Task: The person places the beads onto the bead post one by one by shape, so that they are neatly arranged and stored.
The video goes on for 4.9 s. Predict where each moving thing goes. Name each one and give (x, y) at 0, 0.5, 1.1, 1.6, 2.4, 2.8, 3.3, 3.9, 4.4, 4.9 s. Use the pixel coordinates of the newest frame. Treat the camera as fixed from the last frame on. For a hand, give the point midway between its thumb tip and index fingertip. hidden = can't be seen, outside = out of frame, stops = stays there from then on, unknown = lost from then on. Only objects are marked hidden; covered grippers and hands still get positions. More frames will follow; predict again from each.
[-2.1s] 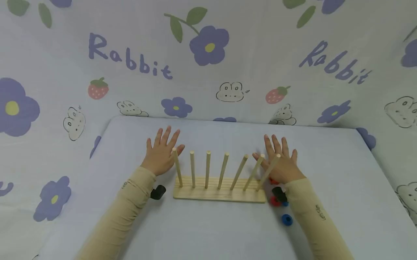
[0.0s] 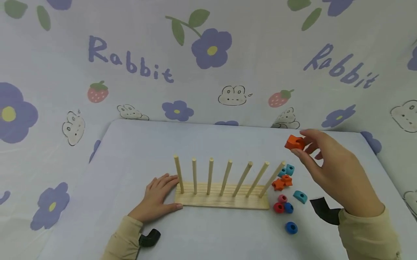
orange star bead: (295, 143) (215, 146) (177, 152) (173, 162) hidden hidden hidden (182, 191) stops
right hand: (291, 143) (220, 147) (187, 156) (184, 164) (186, 183) (188, 188) (188, 188) (207, 204) (275, 197) (284, 179)

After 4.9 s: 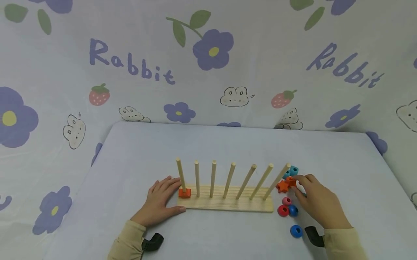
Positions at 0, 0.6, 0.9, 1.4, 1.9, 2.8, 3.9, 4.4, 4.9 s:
orange star bead: (291, 182) (291, 182) (294, 179) (303, 153) (290, 145) (193, 150) (175, 160) (179, 175) (185, 185)
right hand: (288, 180) (285, 180) (289, 176) (301, 156) (284, 146) (196, 151) (183, 163) (188, 179) (188, 184)

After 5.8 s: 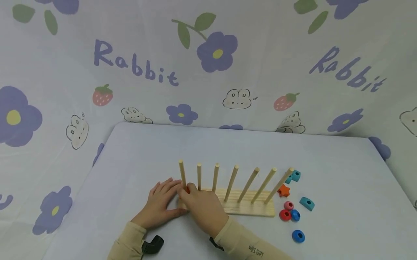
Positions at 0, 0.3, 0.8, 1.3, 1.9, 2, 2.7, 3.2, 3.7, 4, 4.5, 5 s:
orange star bead: (283, 191) (283, 191) (283, 191) (283, 191) (283, 191) (283, 191) (283, 189) (292, 174) (296, 140) (272, 143) (220, 152) (198, 153)
right hand: (189, 188) (190, 194) (273, 182) (303, 166) (283, 176) (281, 179) (277, 185) (282, 174) (289, 141) (268, 144) (222, 153) (201, 154)

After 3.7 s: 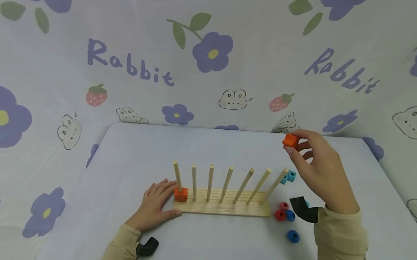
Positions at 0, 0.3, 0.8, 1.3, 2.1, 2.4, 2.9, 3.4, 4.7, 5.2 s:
orange star bead: (291, 142) (266, 144) (215, 154) (192, 154) (177, 159) (171, 167) (173, 173) (175, 178) (180, 187) (180, 187)
right hand: (284, 142) (262, 145) (216, 154) (195, 155) (180, 158) (179, 164) (183, 175) (184, 177) (241, 177) (304, 158)

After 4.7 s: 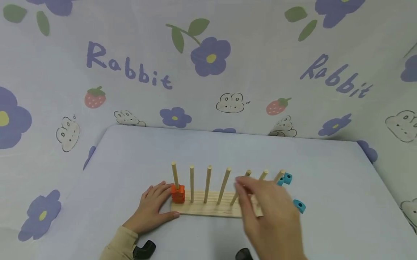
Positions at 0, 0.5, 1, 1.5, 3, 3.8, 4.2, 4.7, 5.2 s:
teal semicircle bead: (287, 178) (287, 178) (288, 176) (288, 174) (188, 165) (195, 180) hidden hidden hidden
right hand: (237, 178) (300, 160) (281, 170) (286, 168) (199, 170) (195, 181) (194, 188) (195, 194) (195, 195)

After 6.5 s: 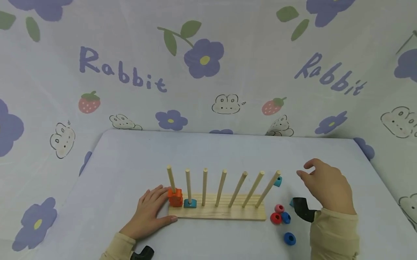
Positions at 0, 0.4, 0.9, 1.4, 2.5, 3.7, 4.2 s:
teal semicircle bead: (278, 181) (278, 181) (278, 178) (277, 171) (210, 159) (186, 176) (187, 193)
right hand: (296, 168) (278, 177) (275, 179) (277, 171) (221, 161) (195, 178) (193, 194)

